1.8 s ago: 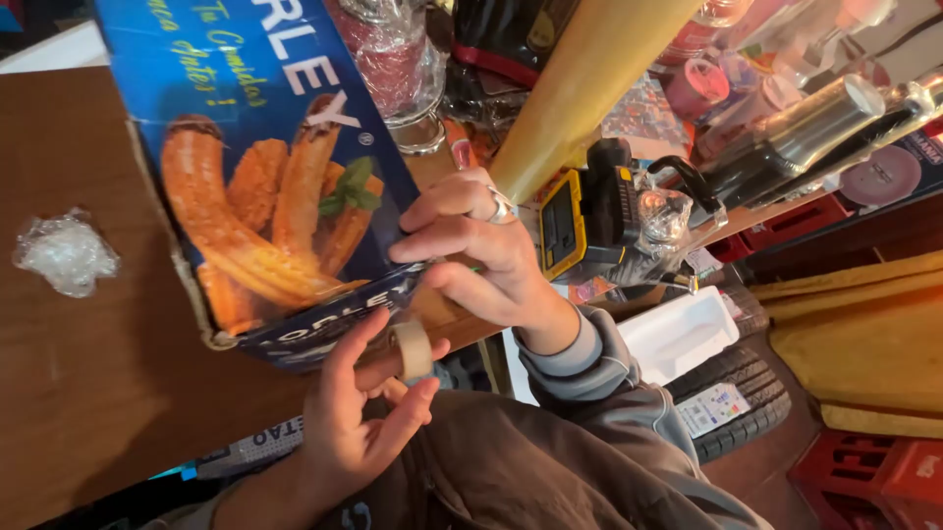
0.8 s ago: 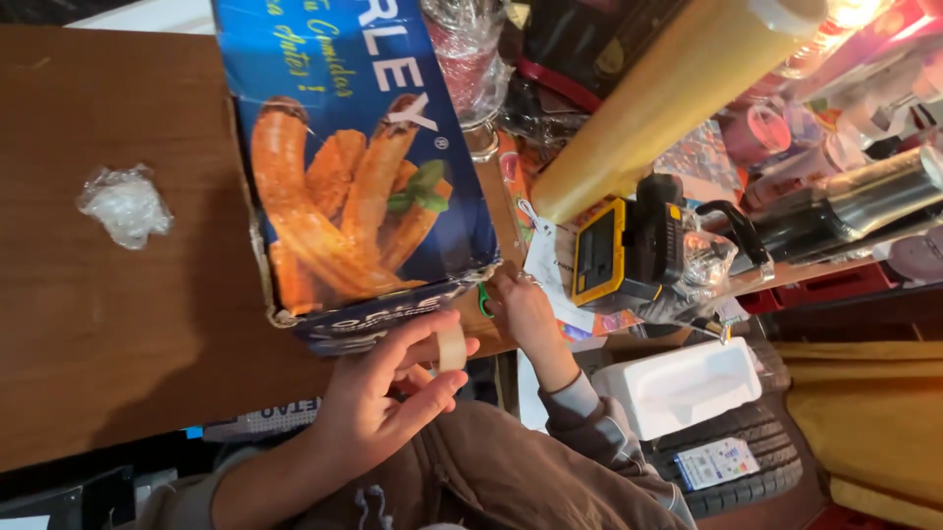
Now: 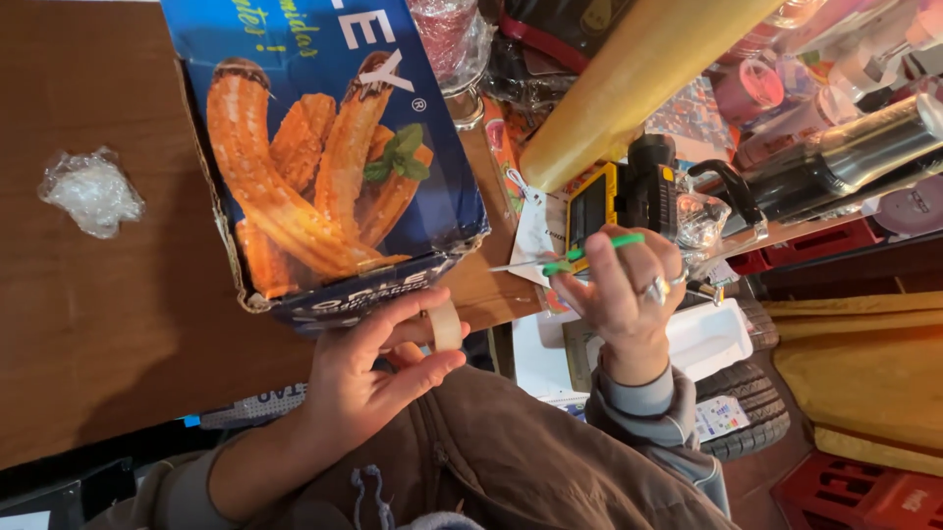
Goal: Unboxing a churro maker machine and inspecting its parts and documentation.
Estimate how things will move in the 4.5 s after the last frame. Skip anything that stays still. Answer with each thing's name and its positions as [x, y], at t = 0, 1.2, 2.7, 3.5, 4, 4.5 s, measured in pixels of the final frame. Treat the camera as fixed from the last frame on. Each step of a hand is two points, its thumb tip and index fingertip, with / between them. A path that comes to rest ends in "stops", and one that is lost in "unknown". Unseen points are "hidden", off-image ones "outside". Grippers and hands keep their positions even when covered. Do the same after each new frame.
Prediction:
blue Morley churro maker box: [324, 140] [324, 140] [362, 96] [350, 104] [361, 91] [336, 128]
small roll of clear tape: [443, 325] [456, 357] [126, 174] hidden hidden hidden
green-handled scissors: [563, 261] [533, 248] hidden hidden hidden [492, 287]
left hand: [450, 363]/[439, 290] [459, 392]/[459, 316] [199, 207]/[68, 160] outside unknown
right hand: [554, 257]/[596, 238] [528, 253]/[556, 220] [353, 309]/[347, 217] [452, 272]/[480, 235] [420, 295]/[523, 206] [508, 236]/[498, 178]

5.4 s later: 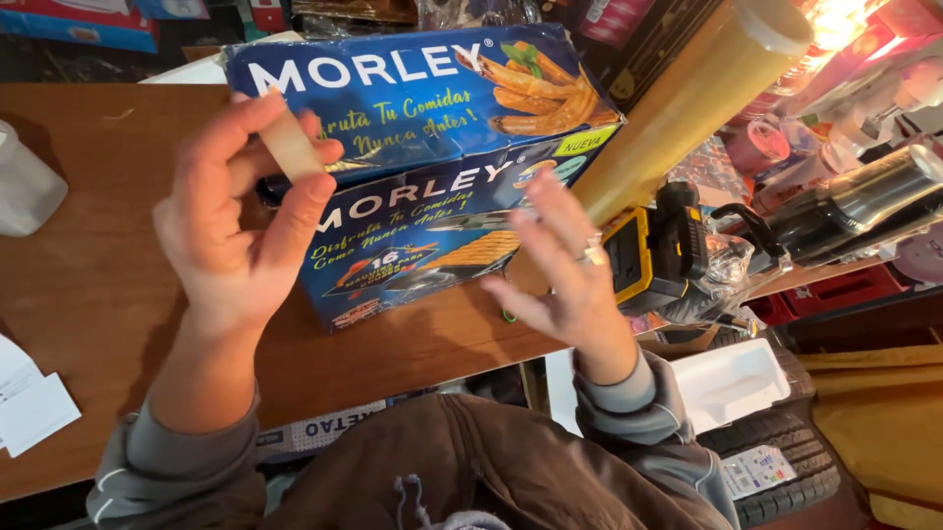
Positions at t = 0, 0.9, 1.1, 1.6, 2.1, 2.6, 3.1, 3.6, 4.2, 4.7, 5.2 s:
small roll of clear tape: [292, 147] [435, 260] [444, 272] [460, 270] [464, 283] [411, 240] [394, 240] [387, 237] [390, 242] [396, 256] [381, 247]
left hand: [327, 173]/[265, 112] [458, 282]/[431, 216] [471, 295]/[450, 239] [477, 296]/[462, 244] [465, 264]/[455, 248] [378, 133]/[357, 135] [362, 142]/[340, 135] [363, 151]/[339, 105] [391, 201]/[383, 169] [398, 200]/[389, 170] [381, 194]/[373, 169]
right hand: [490, 276]/[527, 204] [437, 317]/[465, 247] [441, 300]/[488, 268] [444, 276]/[476, 270] [443, 296]/[473, 284] [425, 276]/[408, 264] [409, 262]/[391, 263] [405, 262]/[378, 258] [407, 270]/[377, 259] [412, 287]/[388, 274] [386, 319]/[384, 245]

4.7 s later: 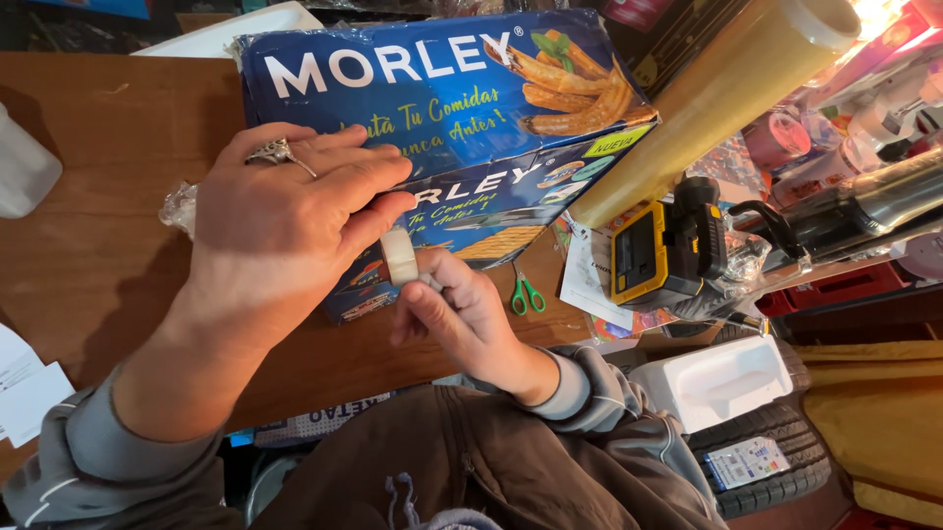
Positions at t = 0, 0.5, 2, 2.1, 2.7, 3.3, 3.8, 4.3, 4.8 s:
small roll of clear tape: [399, 256] [383, 247] [384, 247] [386, 248] [385, 256] [383, 258] [382, 258] [381, 261] [403, 283]
green-handled scissors: [523, 289] [523, 289] [557, 295] [584, 299] [472, 210] [442, 204] [456, 202] [407, 206] [446, 207]
left hand: [404, 201]/[395, 169] [385, 193]/[378, 168] [410, 266]/[359, 235] [411, 267]/[356, 233] [407, 285]/[353, 229] [404, 289]/[359, 231] [401, 289]/[359, 233] [401, 291]/[359, 234] [412, 310]/[388, 253]
right hand: [416, 289]/[390, 274] [388, 323]/[387, 245] [557, 312]/[574, 302] [577, 314]/[594, 297] [512, 197]/[497, 190] [507, 178]/[472, 188] [502, 202]/[499, 192] [492, 191]/[467, 198] [507, 198]/[502, 186]

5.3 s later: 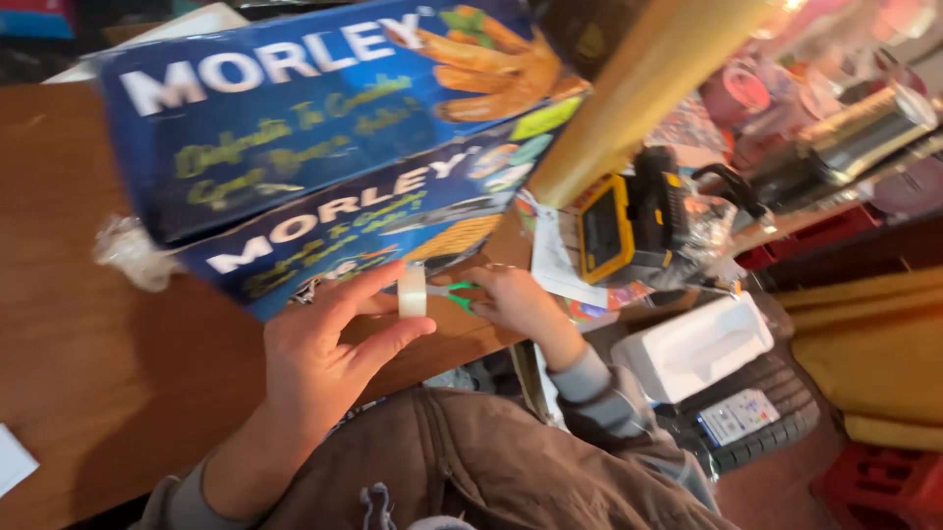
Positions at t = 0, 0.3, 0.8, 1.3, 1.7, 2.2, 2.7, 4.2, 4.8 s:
small roll of clear tape: [413, 290] [453, 270] [474, 254] [481, 243] [490, 249] [481, 213] [473, 205] [458, 181] [454, 185]
green-handled scissors: [449, 291] [485, 302] [485, 302] [485, 302] [485, 302] [485, 302] [485, 302] [453, 293] [461, 297]
left hand: [425, 323]/[392, 263] [460, 305]/[437, 245] [475, 281]/[465, 234] [482, 261]/[471, 236] [489, 236]/[486, 226] [452, 41]/[440, 37] unknown
right hand: [474, 304]/[464, 273] [460, 305]/[451, 267] [475, 284]/[480, 259] [475, 276]/[493, 254] [465, 283]/[480, 243] [492, 237]/[460, 240] [484, 226]/[456, 233] [454, 288]/[454, 252] [471, 306]/[465, 286]

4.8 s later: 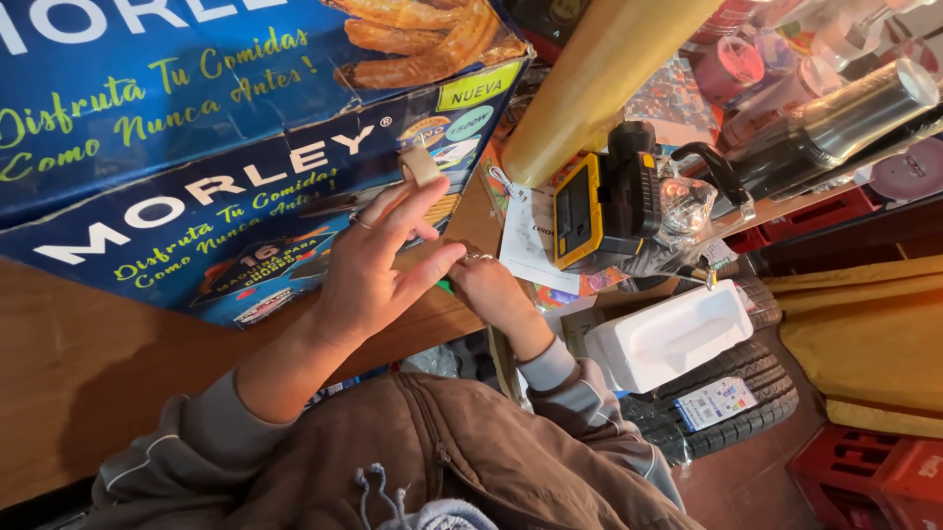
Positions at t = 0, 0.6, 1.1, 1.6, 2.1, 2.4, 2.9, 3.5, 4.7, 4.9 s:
small roll of clear tape: [420, 166] [424, 188] [431, 209] [443, 239] [446, 249] [457, 253] [453, 247] [465, 257] [448, 231] [451, 234]
green-handled scissors: [445, 281] [510, 153] [477, 163] [524, 182] [458, 283] stops
left hand: [459, 254]/[440, 183] [452, 272]/[446, 207] [451, 272]/[428, 210] [447, 270]/[400, 203] [442, 277]/[410, 212] [441, 271]/[444, 236] [442, 273]/[445, 230] [436, 273]/[463, 244] [431, 263]/[462, 243] [429, 259]/[461, 240]
right hand: [458, 289]/[451, 269] [537, 160]/[549, 133] [519, 143]/[509, 145] [531, 180]/[556, 159] [473, 262]/[467, 231] [464, 292]/[514, 172] [453, 288]/[500, 220] [464, 285]/[479, 225] [456, 276]/[492, 203] [450, 271]/[515, 249]

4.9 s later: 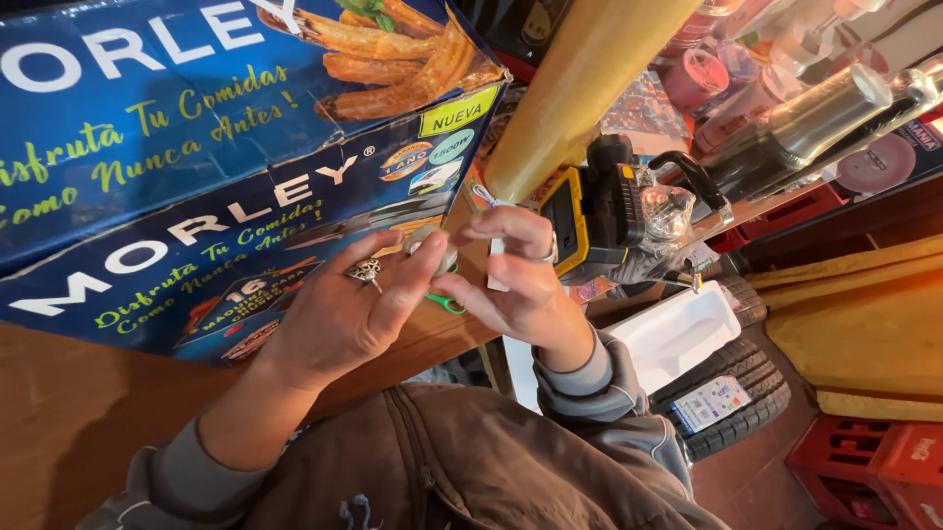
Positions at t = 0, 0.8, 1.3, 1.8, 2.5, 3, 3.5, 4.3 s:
left hand: [412, 275]/[442, 256] [415, 291]/[446, 270] [425, 278]/[440, 248] [429, 276]/[437, 242] [422, 270]/[428, 223] [420, 270]/[431, 225] [418, 274]/[426, 225] [413, 263]/[420, 219]
right hand: [434, 286]/[492, 262] [437, 282]/[445, 257] [437, 283]/[495, 213] [431, 284]/[453, 228] [435, 280]/[485, 263] [435, 281]/[467, 251] [436, 281]/[466, 239] [430, 270]/[478, 289]

